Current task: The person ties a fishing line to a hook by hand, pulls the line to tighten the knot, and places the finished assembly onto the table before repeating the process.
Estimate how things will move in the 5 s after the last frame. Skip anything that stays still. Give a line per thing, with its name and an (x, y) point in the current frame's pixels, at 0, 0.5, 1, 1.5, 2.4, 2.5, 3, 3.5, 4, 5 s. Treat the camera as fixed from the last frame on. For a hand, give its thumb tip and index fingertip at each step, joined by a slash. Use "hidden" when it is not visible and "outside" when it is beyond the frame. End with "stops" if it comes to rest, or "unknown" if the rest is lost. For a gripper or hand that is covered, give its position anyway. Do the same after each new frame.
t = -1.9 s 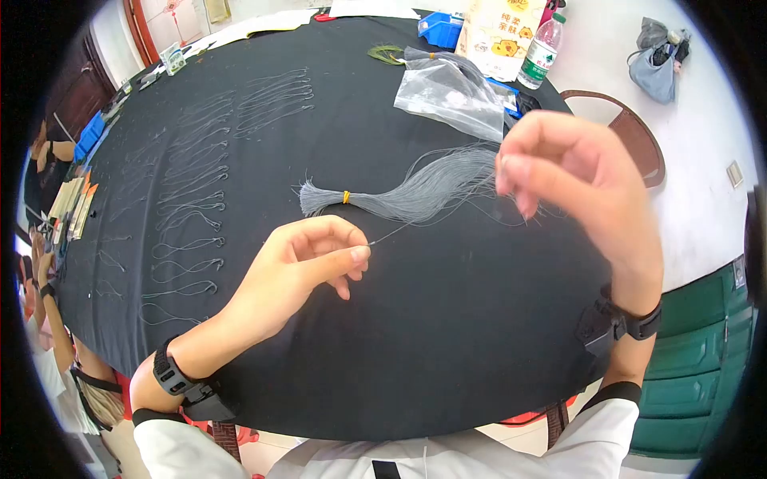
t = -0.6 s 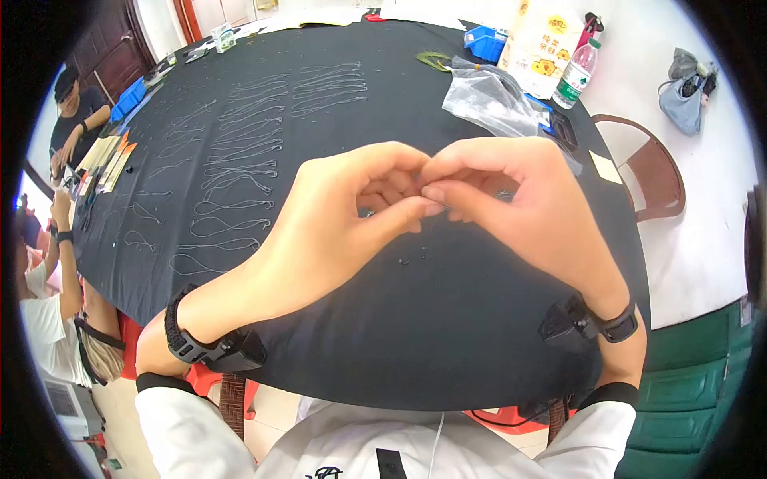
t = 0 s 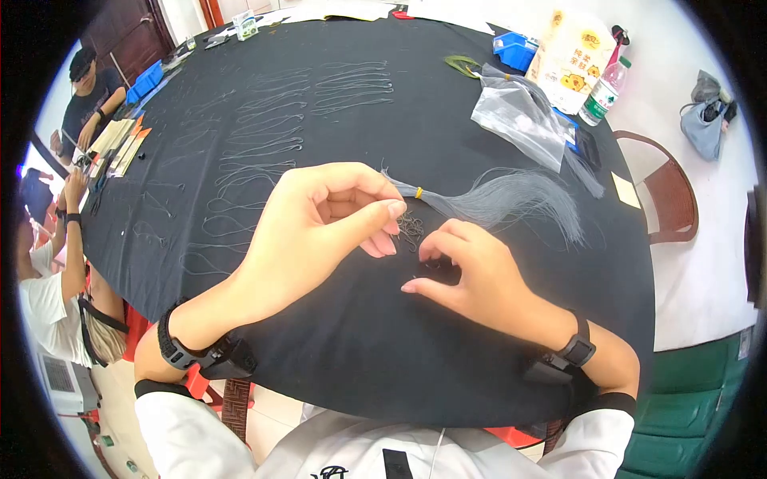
gray fishing line with tied hook: (405, 239) (393, 229) (238, 189) (134, 196) (143, 244) stops
left hand: (397, 208)/(399, 208) (356, 191)/(368, 180) (170, 158)/(188, 142) (92, 192)/(100, 182) (126, 235)/(125, 223) (126, 232)/(125, 222) (122, 224)/(115, 222) (249, 181)/(249, 167) (213, 218)/(210, 212) (185, 245)/(174, 231)
right hand: (415, 286)/(434, 263) (423, 269)/(427, 265) (291, 220)/(285, 218) (170, 195)/(169, 190) (156, 250)/(160, 247) (157, 250)/(162, 248) (210, 188)/(213, 184) (496, 180)/(494, 183) (503, 213)/(499, 218) (516, 192)/(510, 185)

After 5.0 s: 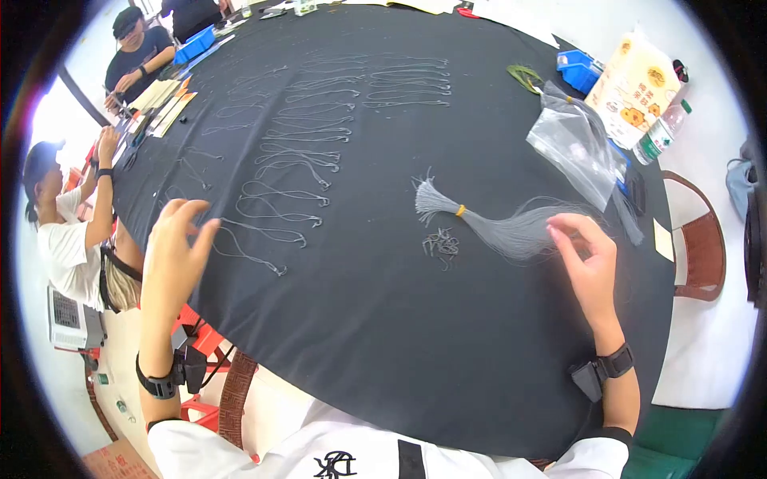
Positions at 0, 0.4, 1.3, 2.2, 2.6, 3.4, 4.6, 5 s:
single gray fishing line strand: hidden hidden (632, 287) (476, 258) (477, 271) (482, 270) (477, 274) (473, 278)
left hand: (214, 225)/(205, 210) (406, 251)/(412, 221) (452, 246)/(474, 212) (425, 258)/(427, 244) (424, 264)/(425, 251) (435, 272)/(443, 259) (421, 281)/(427, 268) (424, 278)/(426, 269)
right hand: (558, 229)/(554, 222) (543, 231)/(547, 224) (667, 248)/(666, 245) (497, 271)/(500, 274) (496, 272)/(498, 273) (496, 270)/(497, 268) (496, 272)/(496, 271) (491, 283)/(496, 281)

